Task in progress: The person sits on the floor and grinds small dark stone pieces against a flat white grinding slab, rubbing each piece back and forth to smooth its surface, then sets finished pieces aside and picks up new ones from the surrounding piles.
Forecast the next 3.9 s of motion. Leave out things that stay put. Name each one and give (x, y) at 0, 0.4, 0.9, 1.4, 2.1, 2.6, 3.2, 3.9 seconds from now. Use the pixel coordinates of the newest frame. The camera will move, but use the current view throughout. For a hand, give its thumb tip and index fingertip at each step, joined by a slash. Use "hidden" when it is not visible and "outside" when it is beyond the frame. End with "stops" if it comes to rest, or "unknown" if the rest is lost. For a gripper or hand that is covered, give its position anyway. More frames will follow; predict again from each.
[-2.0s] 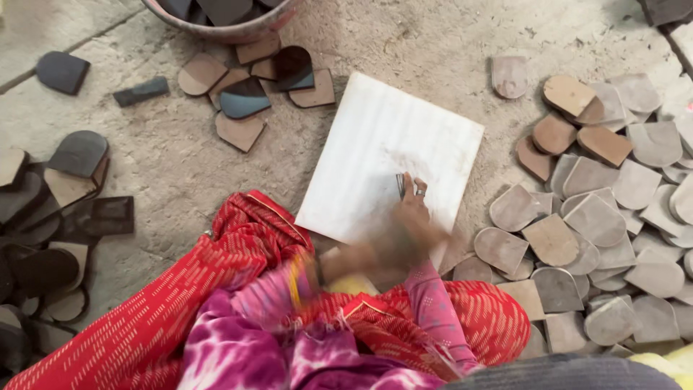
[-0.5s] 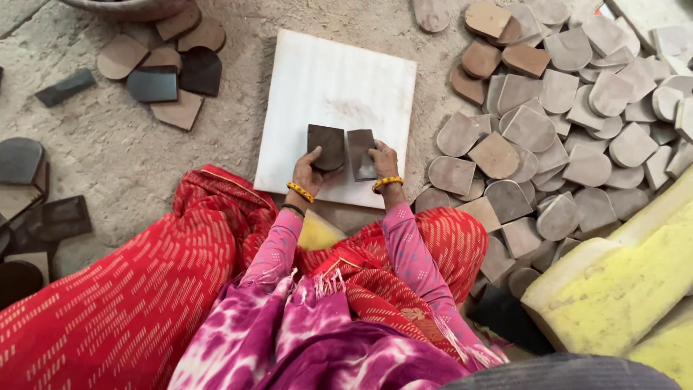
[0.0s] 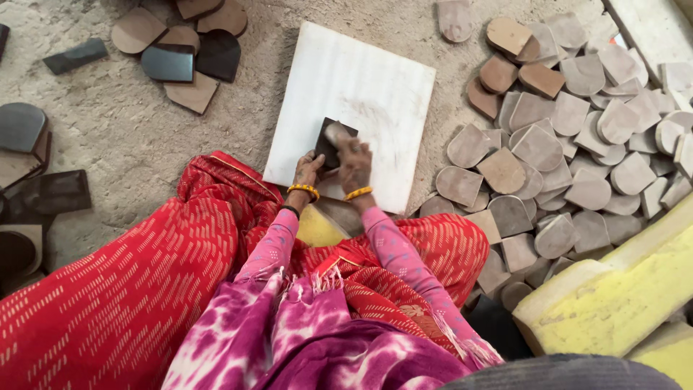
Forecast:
dark brown arch-shaped stone piece: (334, 141) (331, 154) (333, 151) (338, 147) (344, 145) (343, 143) (340, 144) (349, 142)
folded gray sandpaper strip: (339, 136) (335, 127) (332, 122) (342, 122) (340, 158) (347, 153) (361, 128) (328, 145)
left hand: (325, 151)/(328, 145) (336, 168)/(333, 154) (338, 167)/(335, 153) (338, 167)/(336, 153) (341, 168)/(338, 151) (338, 164)/(337, 149) (336, 162)/(334, 147) (342, 160)/(338, 145)
right hand: (345, 148)/(341, 130) (342, 142)/(333, 122) (340, 142)/(331, 124) (347, 141)/(338, 125) (350, 169)/(342, 148) (356, 169)/(350, 145) (358, 141)/(357, 129) (336, 159)/(329, 139)

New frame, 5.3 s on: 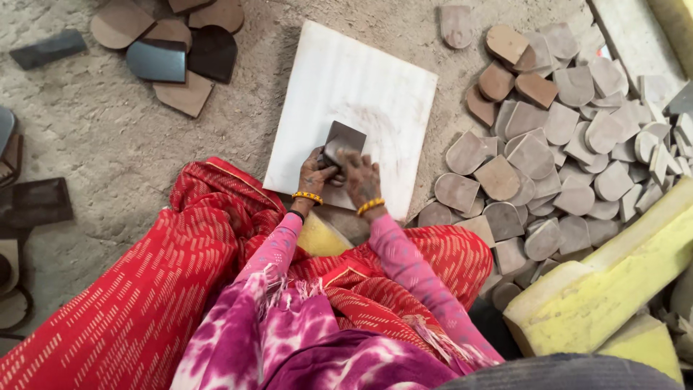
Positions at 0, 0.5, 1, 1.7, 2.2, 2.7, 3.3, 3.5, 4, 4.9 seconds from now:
dark brown arch-shaped stone piece: (344, 142) (342, 145) (342, 144) (331, 148) (336, 147) (337, 145) (340, 142) (342, 143) (332, 149) (337, 142)
folded gray sandpaper strip: (339, 151) (344, 145) (339, 148) (339, 119) (351, 123) (354, 123) (338, 137) (341, 142) (336, 124) (355, 126)
right hand: (347, 167)/(339, 144) (350, 163)/(342, 144) (347, 163)/(338, 141) (341, 137)/(337, 116) (351, 141)/(345, 122) (358, 142)/(350, 122) (341, 151)/(339, 129) (343, 159)/(338, 134) (341, 149)/(334, 125) (354, 148)/(351, 127)

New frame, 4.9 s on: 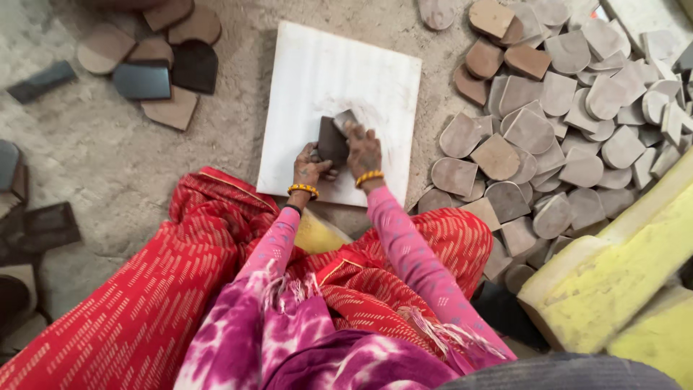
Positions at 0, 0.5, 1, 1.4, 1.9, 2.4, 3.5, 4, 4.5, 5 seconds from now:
dark brown arch-shaped stone piece: (332, 141) (337, 148) (342, 170) (342, 160) (332, 155) (339, 150) (334, 147) stops
folded gray sandpaper strip: (346, 122) (382, 134) (365, 127) (384, 125) (344, 137) (342, 143) (342, 120) (343, 116) (344, 116) (349, 120)
left hand: (331, 163)/(325, 147) (332, 152)/(320, 125) (344, 167)/(328, 157) (334, 159)/(328, 154) (335, 168)/(329, 152) (340, 167)/(332, 151) (339, 163)/(331, 146) stops
right hand: (348, 144)/(343, 124) (386, 124)/(391, 125) (371, 131)/(373, 127) (387, 124)/(389, 117) (353, 160)/(344, 137) (349, 162)/(341, 145) (349, 143)/(339, 120) (350, 141)/(342, 121) (349, 138)/(342, 117) (354, 143)/(347, 120)

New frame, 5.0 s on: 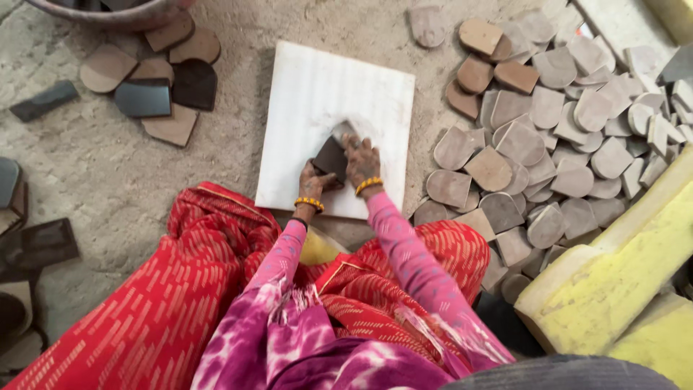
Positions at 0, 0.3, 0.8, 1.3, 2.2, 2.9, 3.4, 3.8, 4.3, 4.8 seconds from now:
dark brown arch-shaped stone piece: (331, 158) (335, 159) (334, 158) (335, 157) (334, 155) (341, 143) (342, 133) (335, 159) stops
folded gray sandpaper strip: (345, 133) (346, 147) (350, 142) (353, 134) (350, 132) (337, 166) (360, 157) (365, 146) (351, 143) (351, 141)
left hand: (336, 173)/(327, 158) (338, 175)/(328, 160) (337, 173)/(327, 159) (338, 174)/(329, 159) (336, 170)/(329, 156) (322, 144)/(327, 147) (338, 144)/(327, 142) (331, 167)/(327, 164) (331, 168)/(342, 151) (332, 168)/(341, 155)
right hand: (350, 156)/(343, 134) (358, 168)/(347, 147) (360, 163)/(351, 145) (349, 153)/(346, 134) (352, 155)/(345, 137) (349, 181)/(342, 156) (361, 178)/(366, 156) (362, 161)/(369, 131) (362, 164)/(354, 131) (358, 164)/(350, 133)

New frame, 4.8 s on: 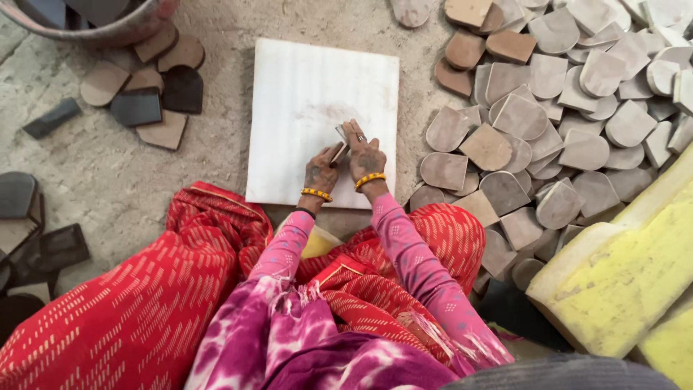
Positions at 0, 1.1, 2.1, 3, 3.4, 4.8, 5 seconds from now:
dark brown arch-shaped stone piece: (339, 152) (342, 152) (328, 159) (321, 168) (312, 173) (320, 170) (320, 166)
folded gray sandpaper strip: (345, 133) (329, 158) (339, 138) (323, 146) stops
left hand: (332, 163)/(339, 149) (332, 161)/(335, 155) (320, 167)/(331, 151) (316, 175)/(321, 159) (314, 180)/(314, 165) (320, 175)/(324, 165) (318, 172)/(324, 158)
right hand: (355, 155)/(343, 125) (350, 175)/(332, 142) (350, 161)/(339, 130) (336, 161)/(323, 133) (331, 175)/(317, 147) (330, 171)/(322, 144) (326, 166)/(317, 142)

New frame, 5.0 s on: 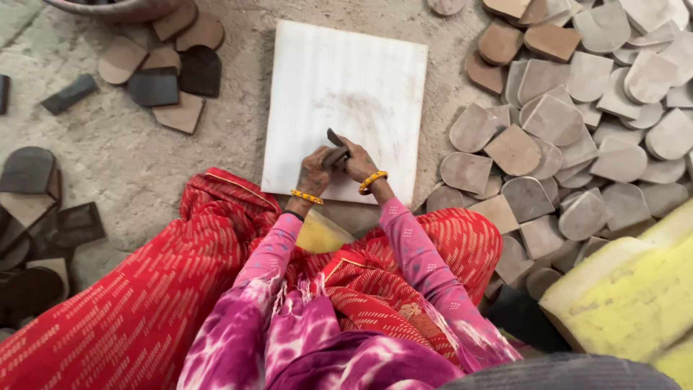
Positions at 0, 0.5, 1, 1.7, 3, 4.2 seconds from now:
dark brown arch-shaped stone piece: (336, 156) (343, 152) (334, 152) (330, 154) (329, 158) (307, 148)
folded gray sandpaper strip: (336, 139) (327, 142) (339, 131) (347, 134) (336, 138) (362, 128)
left hand: (333, 162)/(341, 148) (338, 164)/(338, 155) (332, 164)/(337, 151) (330, 164)/(333, 147) (328, 167)/(332, 155) (315, 144)/(304, 135)
right hand: (342, 156)/(333, 130) (344, 166)/(335, 128) (350, 159)/(342, 127) (357, 158)/(346, 122) (348, 157)/(337, 128) (362, 144)/(365, 115)

